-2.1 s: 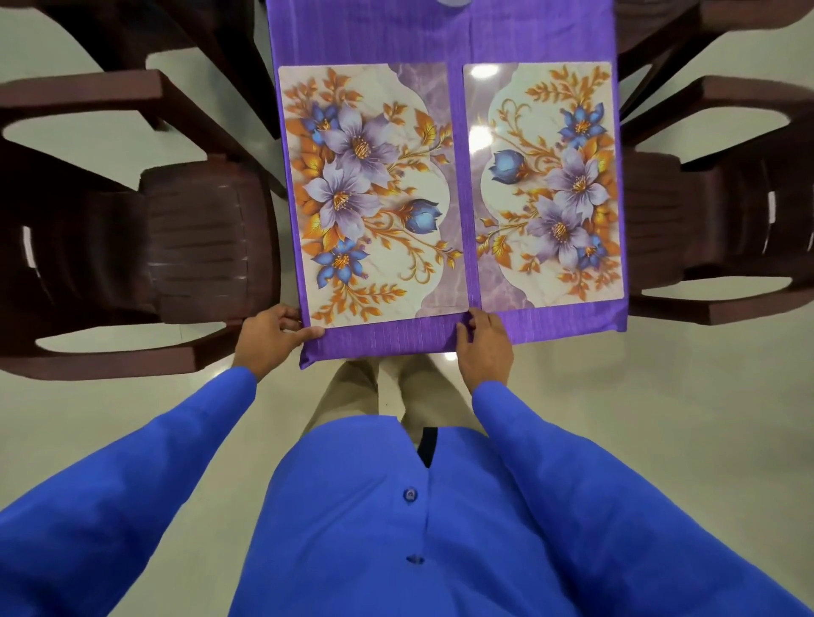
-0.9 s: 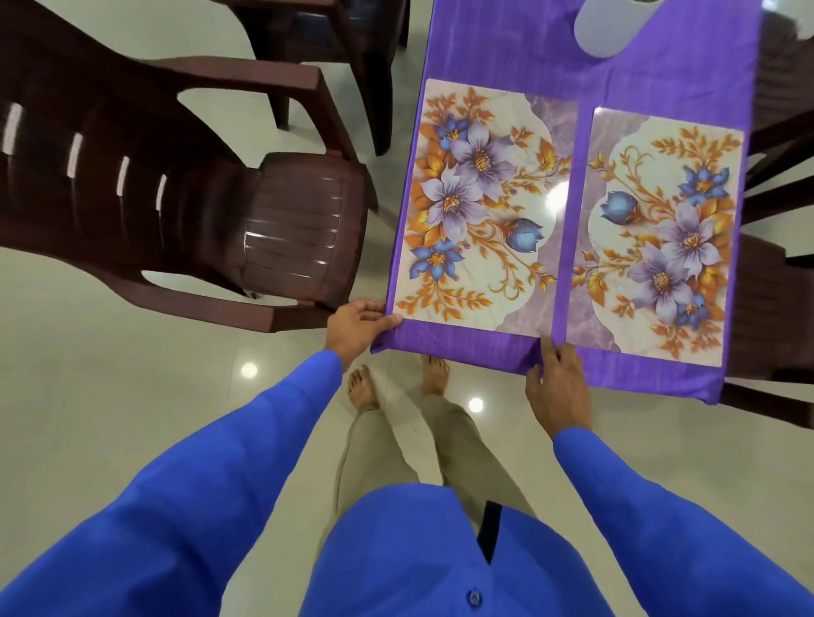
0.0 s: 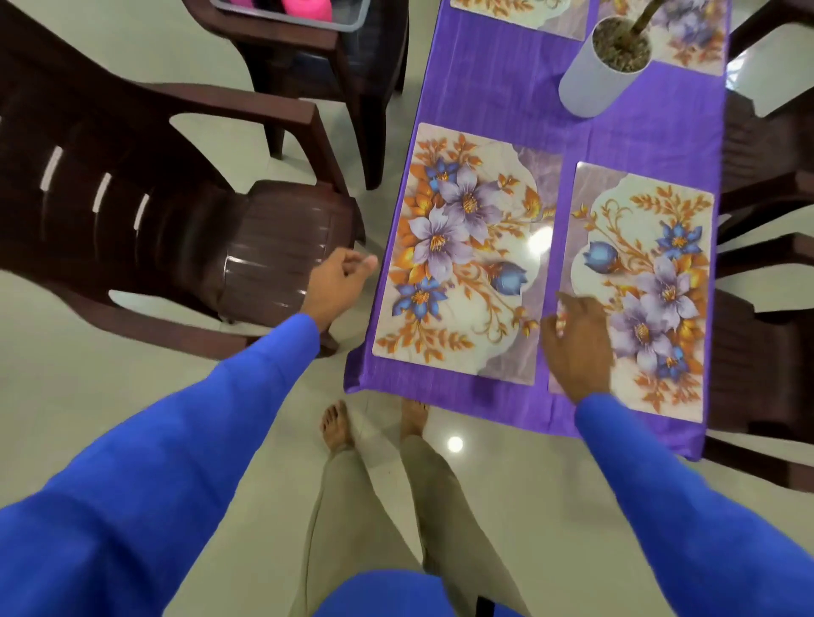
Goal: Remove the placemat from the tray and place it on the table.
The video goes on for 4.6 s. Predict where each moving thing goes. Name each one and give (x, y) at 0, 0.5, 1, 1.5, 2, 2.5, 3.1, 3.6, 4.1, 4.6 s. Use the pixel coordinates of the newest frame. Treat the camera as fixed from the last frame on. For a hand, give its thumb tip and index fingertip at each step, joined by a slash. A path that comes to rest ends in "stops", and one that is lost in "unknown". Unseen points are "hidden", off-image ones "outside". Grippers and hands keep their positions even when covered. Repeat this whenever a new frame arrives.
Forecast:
left hand: (374, 259)/(361, 262) (410, 171)/(403, 188) (411, 177)/(403, 187) (411, 175)/(401, 187) (380, 332)/(371, 334) (370, 361)/(361, 362) (353, 389)/(344, 397) (400, 385)/(395, 389) (599, 405)/(592, 394) (595, 419)/(591, 389)
right hand: (552, 318)/(561, 297) (520, 220)/(541, 207) (519, 223)/(542, 204) (521, 223)/(543, 202) (512, 366)/(518, 343) (495, 418)/(524, 380) (506, 434)/(512, 398) (567, 426)/(571, 405) (728, 440)/(726, 415) (696, 444)/(705, 406)

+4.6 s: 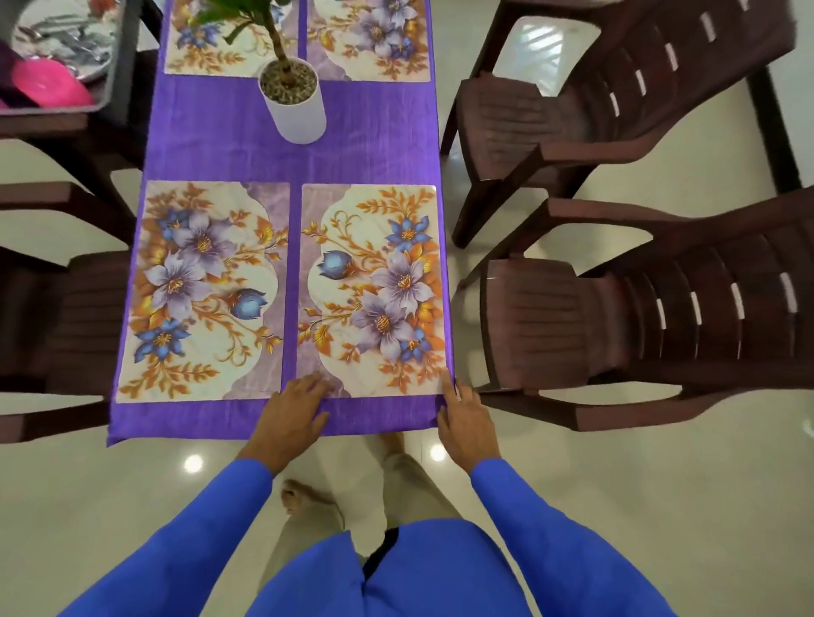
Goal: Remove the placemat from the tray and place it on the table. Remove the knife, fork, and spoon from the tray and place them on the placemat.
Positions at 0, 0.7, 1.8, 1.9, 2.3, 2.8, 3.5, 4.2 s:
left hand: (330, 411)/(332, 383) (241, 437)/(235, 394) outside outside outside outside outside outside
right hand: (440, 411)/(447, 374) (412, 411)/(413, 372) outside outside outside outside outside outside

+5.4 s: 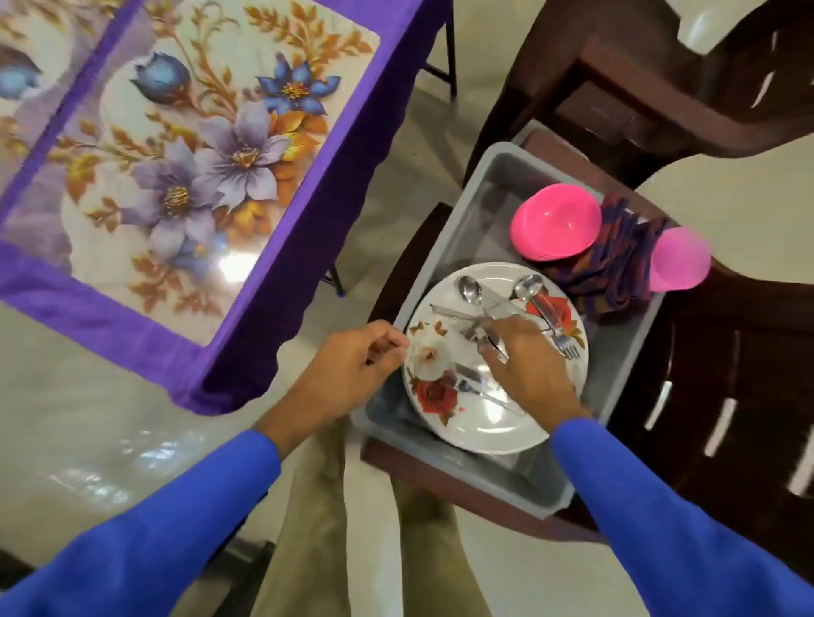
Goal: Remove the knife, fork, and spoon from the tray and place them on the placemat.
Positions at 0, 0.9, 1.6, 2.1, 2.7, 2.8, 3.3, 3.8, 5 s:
steel fork: (549, 323) hidden (546, 351) (447, 306) (412, 310) (416, 312) (403, 312) (405, 314) (261, 258)
steel table knife: hidden hidden (527, 295) (527, 295) (504, 305) (501, 310) (525, 315) (525, 339) (234, 175)
steel spoon: (539, 303) (539, 303) (539, 303) (539, 303) (539, 303) (539, 303) (531, 332) (525, 327) (350, 210)
left hand: (399, 352)/(406, 348) (438, 330)/(439, 328) (505, 344)/(506, 305) (443, 324)/(456, 339) (413, 311)/(428, 318) (416, 314)/(432, 321) (405, 314)/(420, 320) (405, 316)/(420, 322) (263, 264)/(276, 249)
right hand: (488, 349)/(487, 329) (519, 330)/(526, 306) (585, 356)/(589, 348) (518, 309)/(514, 306) (520, 334)/(518, 334) (519, 335)/(519, 335) (522, 345)/(524, 343) (520, 331)/(515, 335) (375, 222)/(382, 228)

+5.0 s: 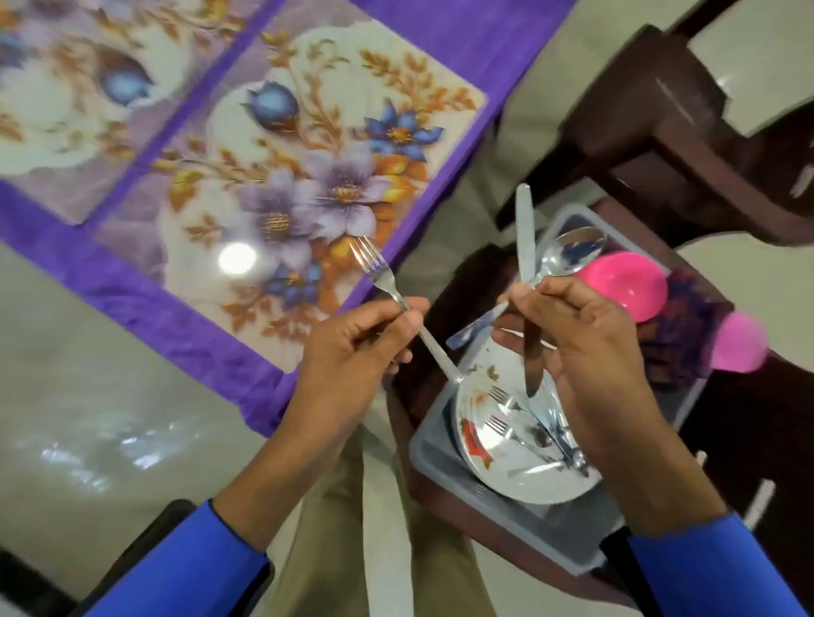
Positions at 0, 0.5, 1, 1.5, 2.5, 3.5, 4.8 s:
steel fork: (404, 307) (217, 322) (192, 290) (192, 286) (180, 253) stops
steel table knife: (528, 288) (202, 260) (139, 236) (180, 238) (394, 46) (389, 58) (390, 46)
steel spoon: (524, 290) (260, 252) (183, 231) (217, 236) (421, 46) (405, 30) (424, 46)
left hand: (411, 315)/(421, 301) (219, 319)/(229, 331) (197, 281)/(202, 309) (204, 274)/(195, 292) (355, 158)/(338, 130) (390, 170)/(364, 126) (390, 161)/(366, 112)
right hand: (524, 294)/(520, 297) (305, 263)/(307, 261) (207, 227)/(228, 233) (240, 236)/(252, 237) (431, 66)/(429, 71) (417, 36)/(427, 42) (445, 100)/(445, 88)

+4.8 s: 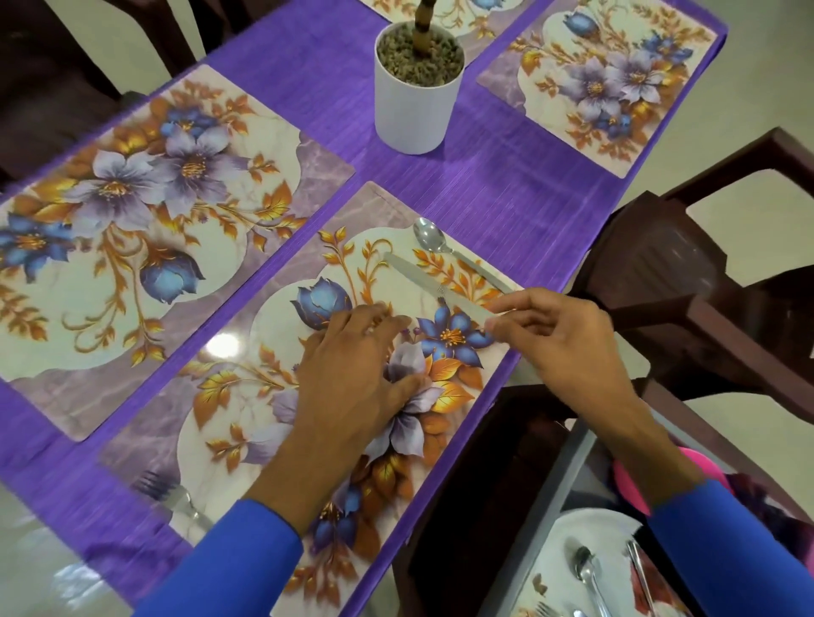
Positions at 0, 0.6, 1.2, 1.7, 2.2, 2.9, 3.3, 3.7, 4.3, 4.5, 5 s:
steel table knife: (448, 295) (448, 306) (427, 276) (431, 289) (441, 279) stops
left hand: (430, 372)/(403, 315) (439, 301)/(448, 296) (437, 276)/(441, 291) (442, 323)/(431, 292) (447, 325)/(438, 288) (452, 313)/(444, 274) (453, 314)/(443, 278) (456, 313)/(447, 275) (494, 454)/(492, 437) (566, 566)/(550, 554) (606, 615)/(581, 609)
right hand: (493, 322)/(493, 311) (439, 197)/(438, 209) (490, 307)/(489, 296) (491, 323)/(497, 315) (493, 320)/(501, 307) (505, 314)/(512, 303) (463, 252)/(464, 249) (467, 250)/(467, 249) (667, 475)/(659, 456) outside/(707, 616) outside

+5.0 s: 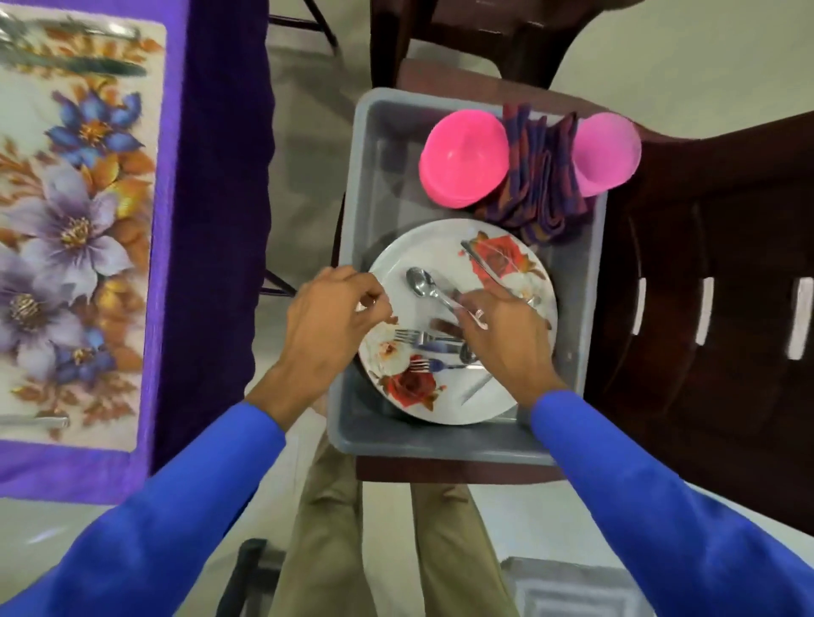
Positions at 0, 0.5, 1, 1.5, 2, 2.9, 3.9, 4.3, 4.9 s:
steel spoon: (445, 298) (486, 242) (474, 279) (469, 264) (532, 273) outside outside outside outside
steel table knife: (448, 309) (448, 309) (448, 309) (452, 272) (492, 295) outside outside outside outside
steel fork: (435, 340) (435, 340) (435, 340) (435, 340) (420, 332) outside outside outside outside
left hand: (386, 301)/(382, 311) (354, 299)/(352, 307) (353, 310)/(350, 317) (393, 344)/(396, 311) (379, 344)/(387, 327) outside outside outside outside
right hand: (462, 308)/(462, 298) (489, 257)/(477, 257) (467, 303)/(477, 303) (458, 276)/(472, 280) (499, 275)/(493, 276) outside outside outside outside

